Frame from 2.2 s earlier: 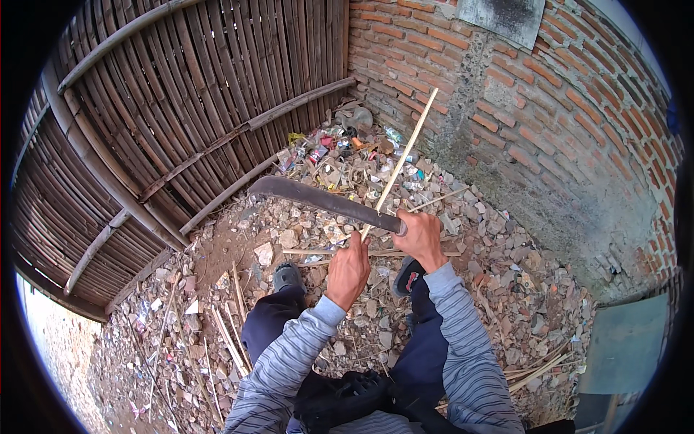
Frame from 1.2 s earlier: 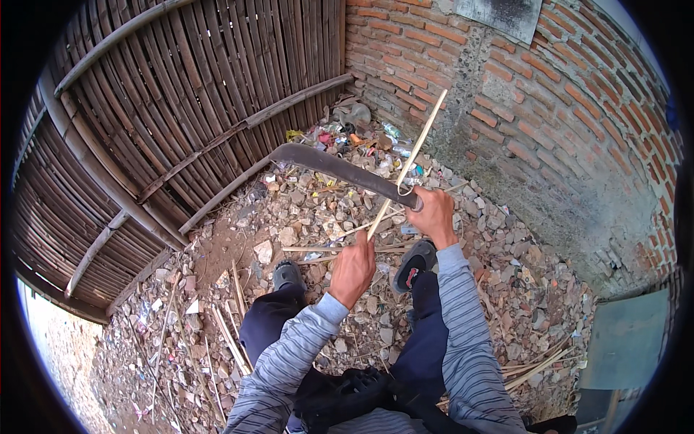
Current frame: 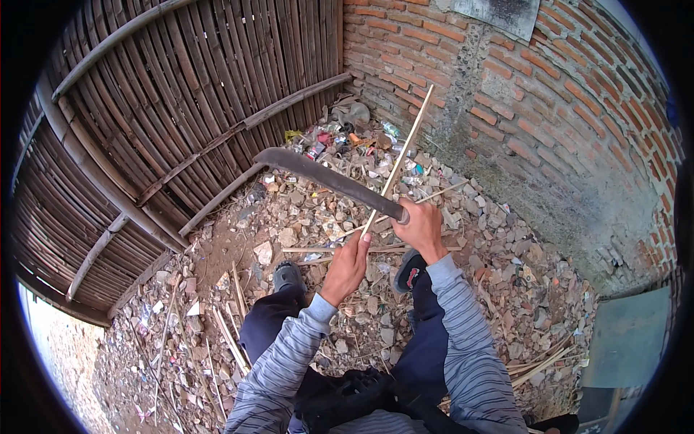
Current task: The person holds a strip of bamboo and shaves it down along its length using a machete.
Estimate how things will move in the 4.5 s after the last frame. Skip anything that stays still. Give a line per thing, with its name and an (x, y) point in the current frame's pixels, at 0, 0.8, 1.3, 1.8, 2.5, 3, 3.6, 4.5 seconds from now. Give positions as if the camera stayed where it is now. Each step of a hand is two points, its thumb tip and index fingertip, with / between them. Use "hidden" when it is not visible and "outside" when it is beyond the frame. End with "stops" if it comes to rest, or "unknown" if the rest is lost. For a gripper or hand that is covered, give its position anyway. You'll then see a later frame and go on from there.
dark steel machete: (334, 181) (346, 176) (349, 162) (362, 157) (379, 141) (392, 131) (509, 88) (441, 139)
pale bamboo strip: (398, 164) (397, 169) (397, 168) (403, 173) (406, 176) (414, 182) (402, 167) (393, 159)
left hand: (367, 237)/(365, 241) (369, 244)/(360, 238) (370, 241)/(362, 241) (374, 247)/(367, 245) (375, 250)/(366, 244) (382, 253)/(374, 250) (370, 244)/(365, 247) (371, 215)/(376, 231)
right hand: (396, 215)/(400, 209) (403, 213)/(407, 207) (406, 200)/(408, 196) (412, 198)/(414, 196) (419, 190)/(425, 188) (442, 175)/(445, 168) (499, 129)/(500, 137) (393, 203)/(386, 197)

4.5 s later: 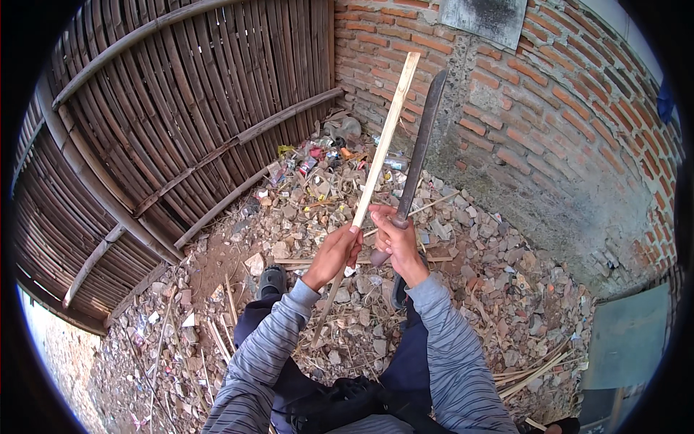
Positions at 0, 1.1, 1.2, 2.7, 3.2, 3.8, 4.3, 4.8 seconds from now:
dark steel machete: (420, 152) (306, 207) (305, 208) (313, 206) (428, 153) (420, 162) (389, 153) (301, 221)
pale bamboo strip: (374, 174) (369, 178) (370, 178) (368, 178) (372, 178) (387, 195) (359, 189) (364, 198)
left hand: (354, 228)/(360, 243) (339, 238)/(336, 253) (340, 239)/(337, 254) (343, 236)/(339, 254) (338, 243)/(334, 263) (355, 243)/(350, 245) (339, 235)/(337, 256) (343, 245)/(343, 250)
right hand: (374, 216)/(368, 210) (370, 240)/(368, 228) (370, 242)/(367, 229) (377, 234)/(374, 223) (432, 206)/(432, 204) (379, 211)/(380, 213) (373, 212)/(373, 220) (361, 248)/(363, 241)

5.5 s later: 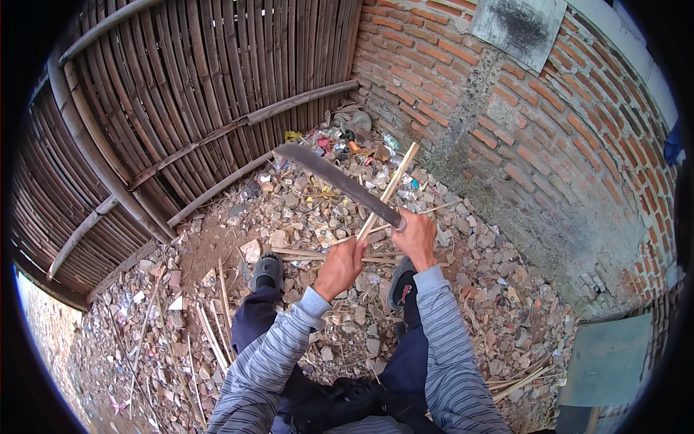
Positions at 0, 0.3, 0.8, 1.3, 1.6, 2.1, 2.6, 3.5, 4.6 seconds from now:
dark steel machete: (344, 182) (466, 169) (377, 165) (331, 203) (441, 155) (458, 153) (465, 157) (440, 153) (324, 197)
pale bamboo strip: (387, 193) (387, 198) (385, 186) (387, 197) (397, 203) (399, 203) (396, 206) (370, 191) (370, 201)
left hand: (364, 243)/(358, 252) (363, 245)/(355, 260) (364, 233)/(365, 249) (364, 238)/(360, 254) (363, 246)/(359, 265) (368, 247)/(357, 263) (369, 247)/(357, 264) (360, 235)/(349, 254) (348, 253)/(340, 256)
right hand: (397, 226)/(400, 219) (451, 214)/(452, 221) (403, 223)/(408, 222) (385, 235)/(390, 233) (432, 210)/(435, 213) (422, 200)/(415, 200) (424, 204)/(415, 202) (406, 216)/(408, 211) (384, 240)/(381, 226)

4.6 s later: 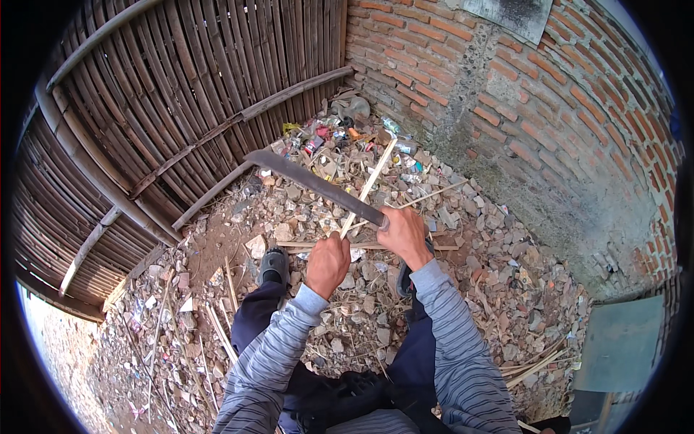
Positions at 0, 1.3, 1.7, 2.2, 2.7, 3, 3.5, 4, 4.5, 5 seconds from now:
dark steel machete: (320, 187) (310, 205) (367, 154) (337, 178) (313, 204) (318, 193) (316, 193) (362, 156) (314, 199) (389, 144)
pale bamboo strip: (368, 188) (373, 188) (375, 190) (382, 190) (379, 189) (377, 186) (378, 183) (381, 186) (382, 187) (385, 199)
left hand: (348, 242)/(339, 246) (355, 239)/(348, 247) (356, 242)/(349, 253) (362, 238)/(353, 248) (362, 245)/(359, 243) (355, 239)/(354, 239) (357, 240)/(352, 239) (356, 243)/(350, 244) (357, 245)/(352, 244) (362, 253)/(359, 249)
right hand: (385, 227)/(381, 213) (374, 242)/(370, 232) (404, 210)/(404, 202) (393, 224)/(394, 209) (380, 236)/(382, 226) (377, 236)/(377, 229) (376, 233)/(376, 229) (398, 214)/(397, 206) (382, 228)/(382, 224) (412, 204)/(415, 198)

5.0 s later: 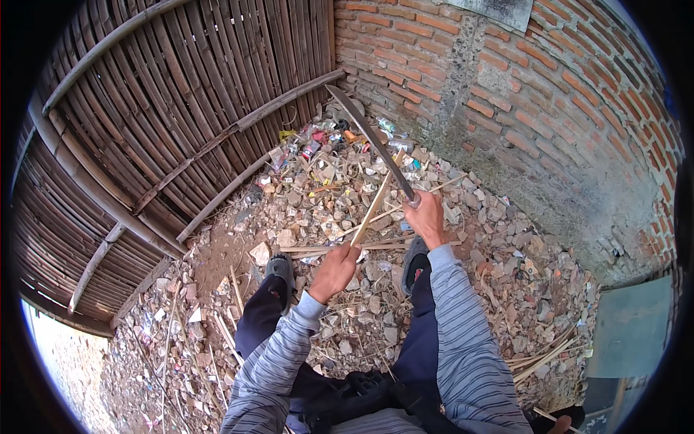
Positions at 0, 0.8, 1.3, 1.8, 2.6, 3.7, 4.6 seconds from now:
dark steel machete: (377, 144) (315, 198) (431, 133) (384, 138) (305, 203) (306, 205) (366, 148)
pale bamboo strip: (377, 200) (376, 194) (383, 194) (386, 185) (368, 185) (367, 186) (380, 194)
left hand: (358, 255)/(355, 250) (358, 238)/(351, 258) (361, 241)/(354, 264) (363, 233)/(362, 251) (350, 239)/(341, 240) (349, 239)/(340, 243) (361, 243)/(350, 246)
right hand: (404, 202)/(407, 196) (383, 221)/(383, 213) (432, 194)/(433, 195) (403, 202)/(403, 204) (373, 234)/(373, 231) (374, 235)/(373, 228) (406, 200)/(406, 197)

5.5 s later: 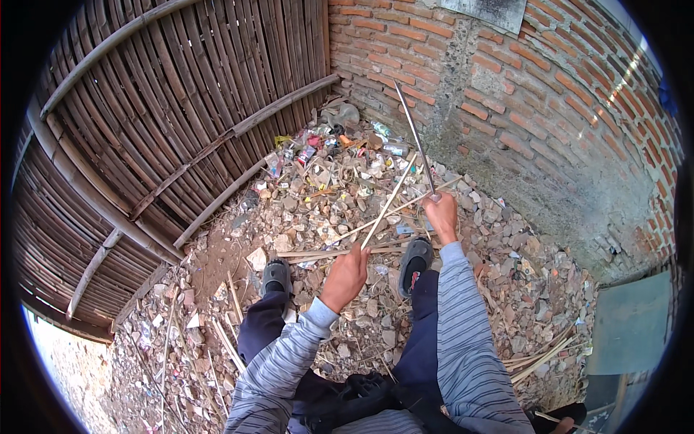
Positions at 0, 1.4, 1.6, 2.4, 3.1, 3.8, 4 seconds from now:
dark steel machete: (416, 139) (310, 210) (320, 192) (320, 195) (353, 155) (388, 141) (343, 169)
pale bamboo strip: (389, 202) (369, 191) (371, 194) (379, 199) (374, 205) (384, 206) (377, 205)
left hand: (367, 251)/(360, 254) (354, 239)/(344, 244) (355, 241)/(345, 246) (364, 249)/(355, 255) (359, 248)/(351, 255) (363, 252)/(354, 262) (364, 250)/(353, 263)
right hand: (426, 201)/(427, 201) (359, 239)/(373, 226) (368, 223)/(381, 214) (371, 231)/(385, 222) (390, 200)/(402, 198) (407, 188)/(417, 188) (385, 209)/(398, 201)

